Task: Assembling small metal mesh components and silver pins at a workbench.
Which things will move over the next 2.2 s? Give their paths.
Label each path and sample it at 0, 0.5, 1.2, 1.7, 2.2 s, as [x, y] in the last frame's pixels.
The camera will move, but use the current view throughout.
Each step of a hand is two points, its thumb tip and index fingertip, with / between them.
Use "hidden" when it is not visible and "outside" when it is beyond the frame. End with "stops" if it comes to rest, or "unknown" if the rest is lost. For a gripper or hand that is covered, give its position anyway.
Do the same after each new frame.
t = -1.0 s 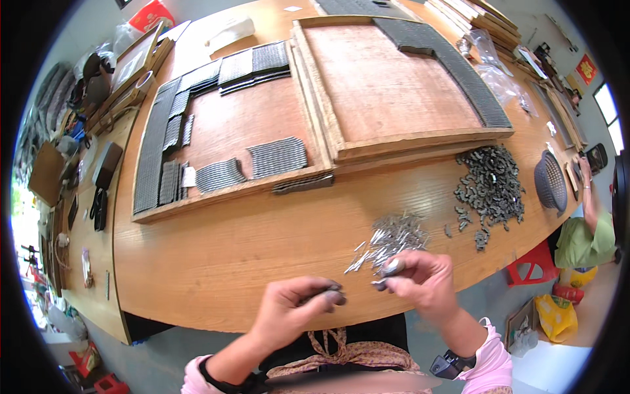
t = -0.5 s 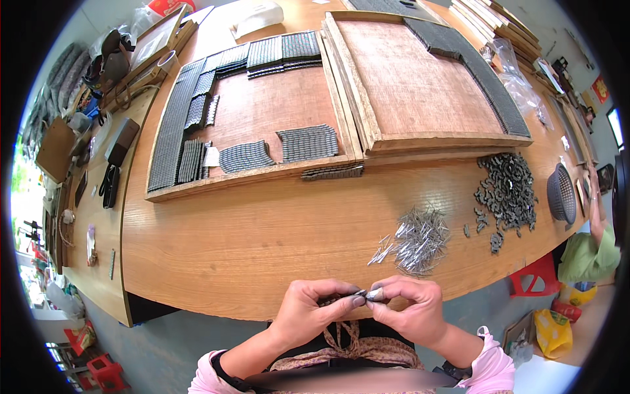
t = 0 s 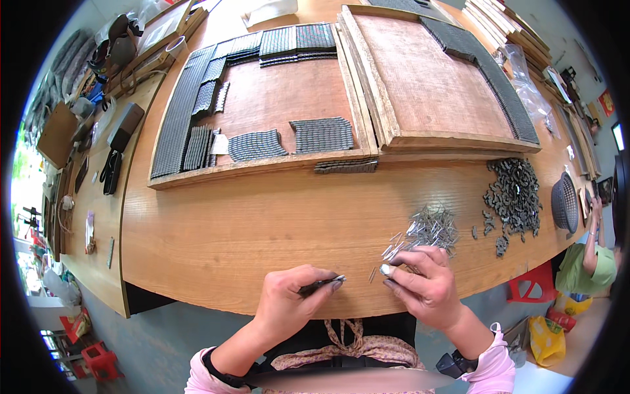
dark metal mesh strip: [319, 286] [329, 293] [343, 289] [333, 290] [351, 166]
left hand: [335, 285]/[334, 276] [342, 291]/[342, 283] [342, 296]/[344, 286] [344, 290]/[350, 277] [320, 175]/[321, 167]
right hand: [388, 289]/[387, 274] [377, 326]/[375, 318] [358, 292]/[357, 275] [371, 290]/[363, 282] [383, 174]/[381, 164]

